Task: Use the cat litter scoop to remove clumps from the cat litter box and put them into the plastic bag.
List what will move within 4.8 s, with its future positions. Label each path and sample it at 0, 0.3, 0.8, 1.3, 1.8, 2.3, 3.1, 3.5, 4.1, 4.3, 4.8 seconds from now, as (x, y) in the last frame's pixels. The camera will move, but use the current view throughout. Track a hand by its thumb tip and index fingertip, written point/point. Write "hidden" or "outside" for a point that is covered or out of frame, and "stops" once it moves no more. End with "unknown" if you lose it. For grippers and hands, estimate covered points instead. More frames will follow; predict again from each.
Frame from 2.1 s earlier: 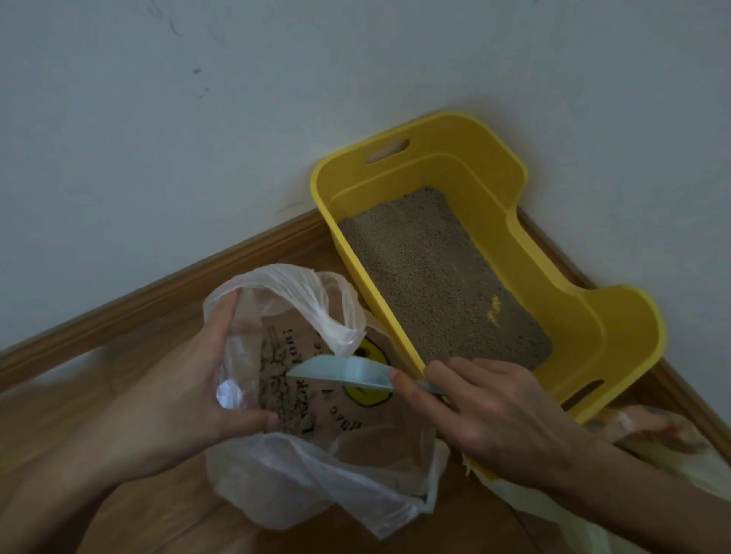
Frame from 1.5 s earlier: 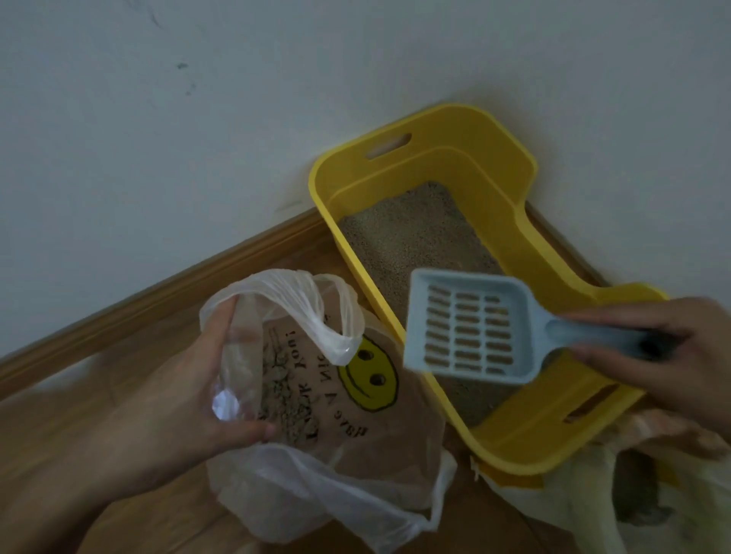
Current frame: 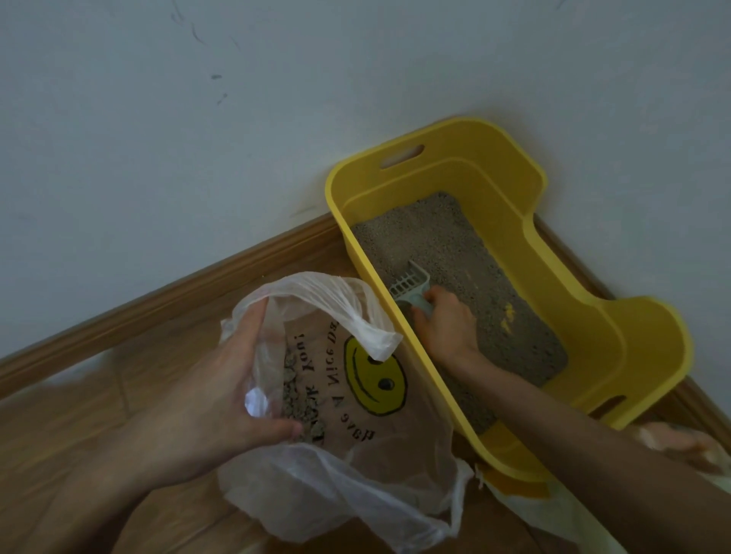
light blue litter scoop: (416, 294) (406, 284) (407, 275) (427, 273) (445, 280) (475, 292) (467, 441) (375, 411) (387, 407) (407, 412) (564, 284)
translucent plastic bag with smiley face: (343, 411) (342, 412) (340, 409) (337, 409) (340, 414) (336, 409) (325, 417) (312, 418) (321, 419) (323, 416) (329, 413)
left hand: (310, 432)/(276, 282) (308, 431)/(274, 281) (301, 428)/(264, 281) (298, 428)/(269, 283) (304, 433)/(283, 294) (301, 433)/(264, 280) (286, 439)/(245, 280) (261, 439)/(217, 279) (272, 436)/(236, 283) (274, 433)/(238, 282) (285, 434)/(249, 281)
right hand: (418, 302)/(423, 293) (404, 291)/(406, 292) (409, 286)/(410, 287) (442, 293)/(440, 289) (464, 302)/(461, 300) (503, 325)/(498, 315) (525, 447)/(489, 390) (437, 409)/(409, 384) (462, 403)/(424, 382) (480, 406)/(445, 385) (600, 310)/(601, 275)

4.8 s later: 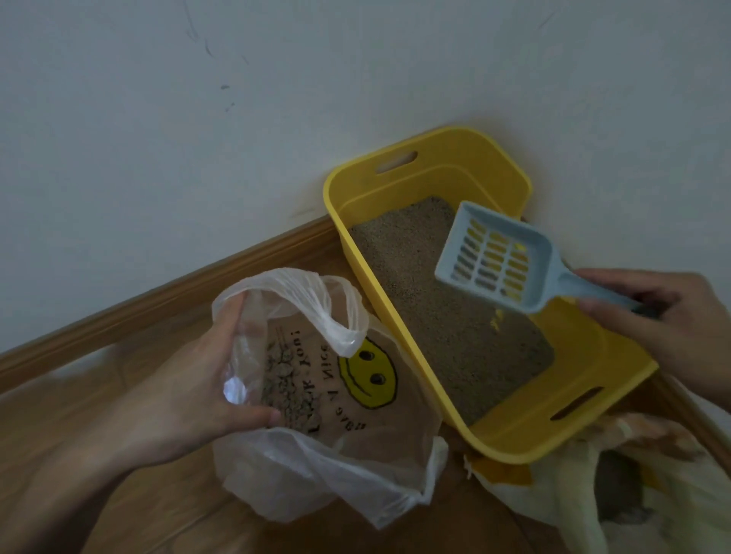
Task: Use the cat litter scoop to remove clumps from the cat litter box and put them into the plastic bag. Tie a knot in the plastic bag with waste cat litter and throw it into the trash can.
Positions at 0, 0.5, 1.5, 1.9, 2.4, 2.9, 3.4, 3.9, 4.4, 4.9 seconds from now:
light blue litter scoop: (535, 272) (473, 284) (437, 236) (422, 234) stops
translucent plastic bag with smiley face: (328, 397) (326, 395) (334, 399) (332, 400) (330, 398) (336, 402) (324, 398) (319, 407) (322, 415) (305, 402)
left hand: (286, 416)/(254, 274) (288, 420)/(256, 273) (297, 417)/(265, 277) (293, 415)/(275, 290) (297, 411)/(277, 290) (288, 414)/(286, 286) (299, 410)/(294, 296) (316, 327)/(312, 325) (262, 326)/(230, 354) (245, 377)/(281, 324)
right hand: (573, 301)/(574, 269) (497, 297)/(494, 292) (425, 257)/(442, 248) (400, 252)/(398, 254) (410, 277)/(427, 234) (451, 398)/(452, 313) (429, 531)/(391, 465) (426, 416)/(414, 429) (461, 331)/(407, 354) (410, 284)/(398, 272)

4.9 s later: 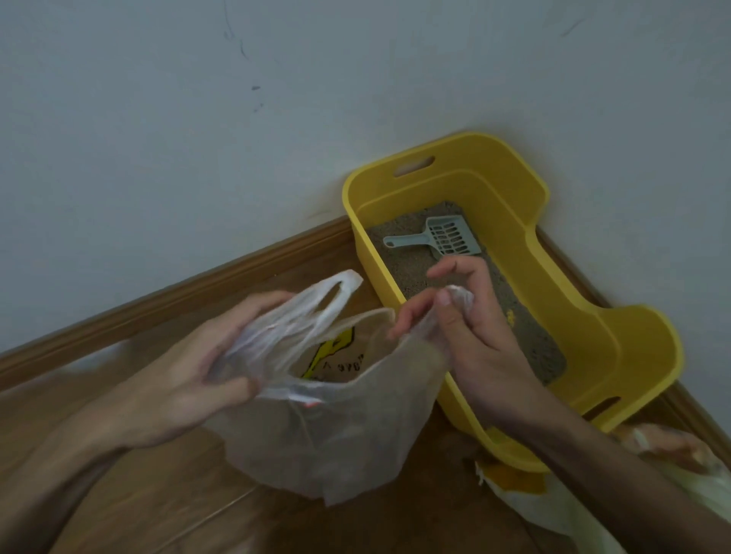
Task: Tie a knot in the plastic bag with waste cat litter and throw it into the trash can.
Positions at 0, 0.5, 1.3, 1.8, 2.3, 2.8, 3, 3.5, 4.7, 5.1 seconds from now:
translucent plastic bag with smiley face: (331, 403) (319, 388) (322, 400) (322, 411) (323, 416) (321, 413) (320, 412) (321, 403) (339, 397) (330, 396)
left hand: (272, 376)/(307, 325) (272, 317)/(292, 340) (316, 285)/(311, 311) (350, 279)/(370, 296) (378, 339)/(383, 324) (361, 299)/(374, 322) (356, 296)/(383, 313) (345, 303)/(368, 310) (366, 364)/(381, 314) (325, 336)/(362, 290)
right hand: (436, 288)/(425, 276) (396, 279)/(374, 293) (361, 278)/(348, 303) (337, 276)/(334, 285) (335, 276)/(336, 279) (329, 293)/(324, 274) (364, 289)/(359, 267) (349, 363)/(335, 346) (353, 285)/(337, 307) (369, 285)/(363, 302)

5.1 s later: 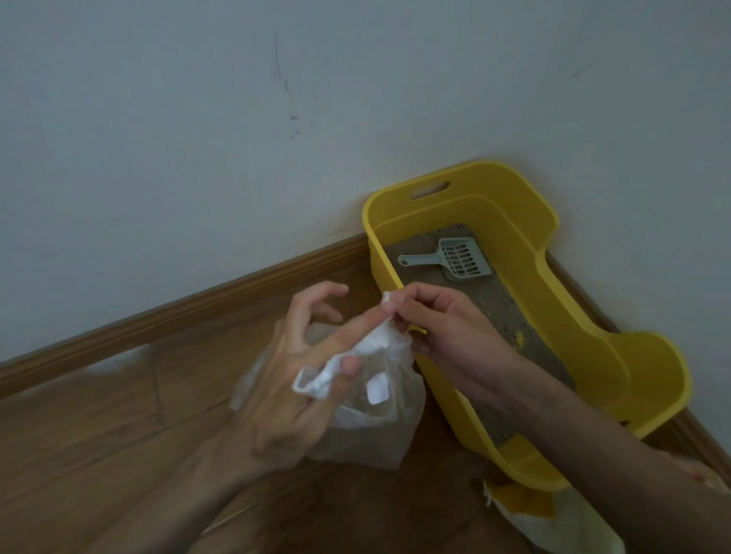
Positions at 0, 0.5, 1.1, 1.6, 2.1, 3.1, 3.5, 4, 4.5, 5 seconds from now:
translucent plastic bag with smiley face: (354, 402) (327, 391) (331, 390) (348, 382) (349, 371) (356, 350) (366, 320) (393, 201) hidden hidden
left hand: (355, 344)/(388, 304) (254, 344)/(269, 329) (281, 339)/(277, 336) (299, 314)/(309, 327) (318, 304)/(356, 262) (372, 393)/(333, 276) (355, 384)/(310, 262) (349, 297)/(310, 189) unknown
right hand: (392, 300)/(385, 316) (456, 312)/(442, 315) (470, 311)/(457, 296) (443, 286)/(442, 314) (374, 302)/(350, 300) (368, 271)/(394, 285) (390, 173)/(414, 180) outside unknown

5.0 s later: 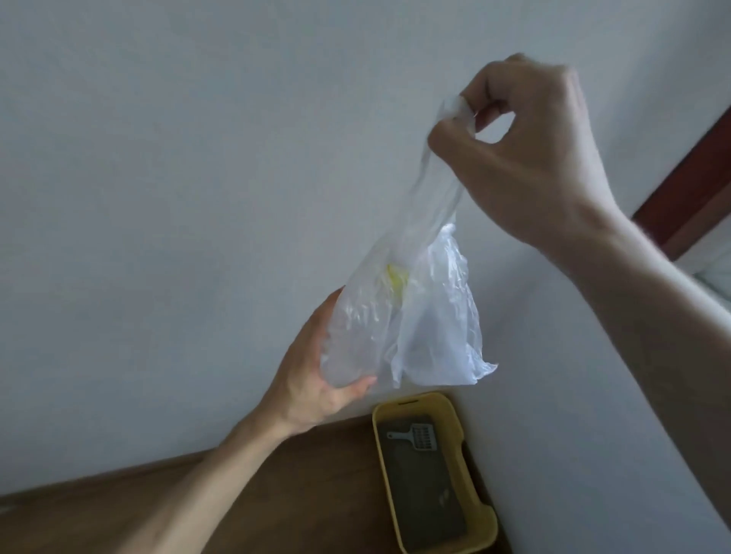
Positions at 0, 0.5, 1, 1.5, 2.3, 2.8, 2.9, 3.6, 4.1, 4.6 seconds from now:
translucent plastic bag with smiley face: (403, 308) (384, 149) hidden hidden hidden hidden hidden hidden hidden hidden
left hand: (381, 380)/(354, 293) (345, 331)/(267, 129) (192, 418)/outside unknown

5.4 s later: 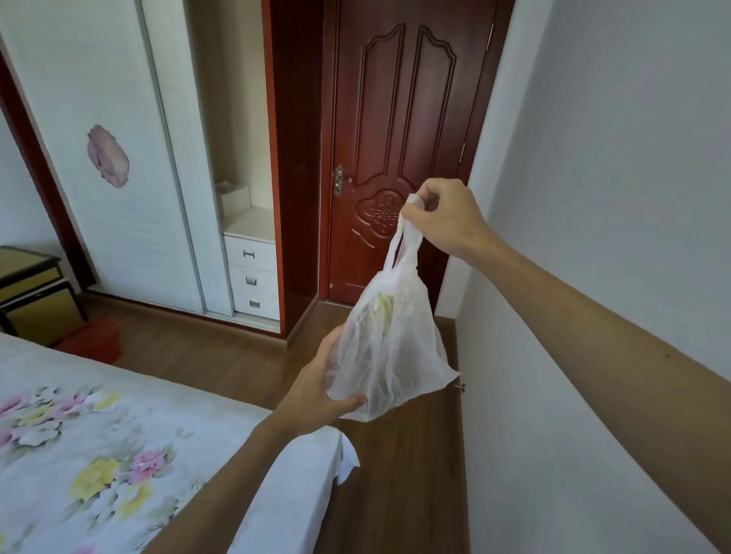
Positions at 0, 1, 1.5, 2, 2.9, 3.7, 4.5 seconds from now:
translucent plastic bag with smiley face: (388, 343) (405, 244) (384, 225) (355, 202) (293, 187) (191, 185) (123, 186)
left hand: (378, 393)/(353, 327) (406, 269)/(387, 241) (384, 246)/(367, 221) (354, 224)/(341, 201) (294, 208)/(273, 189) (199, 209)/(174, 192) (131, 212)/(110, 188)
right hand: (408, 206)/(417, 215) (411, 176)/(412, 181) (387, 169)/(387, 172) (355, 154)/(353, 154) (278, 142)/(280, 141) (167, 140)/(168, 139) (99, 151)/(100, 149)

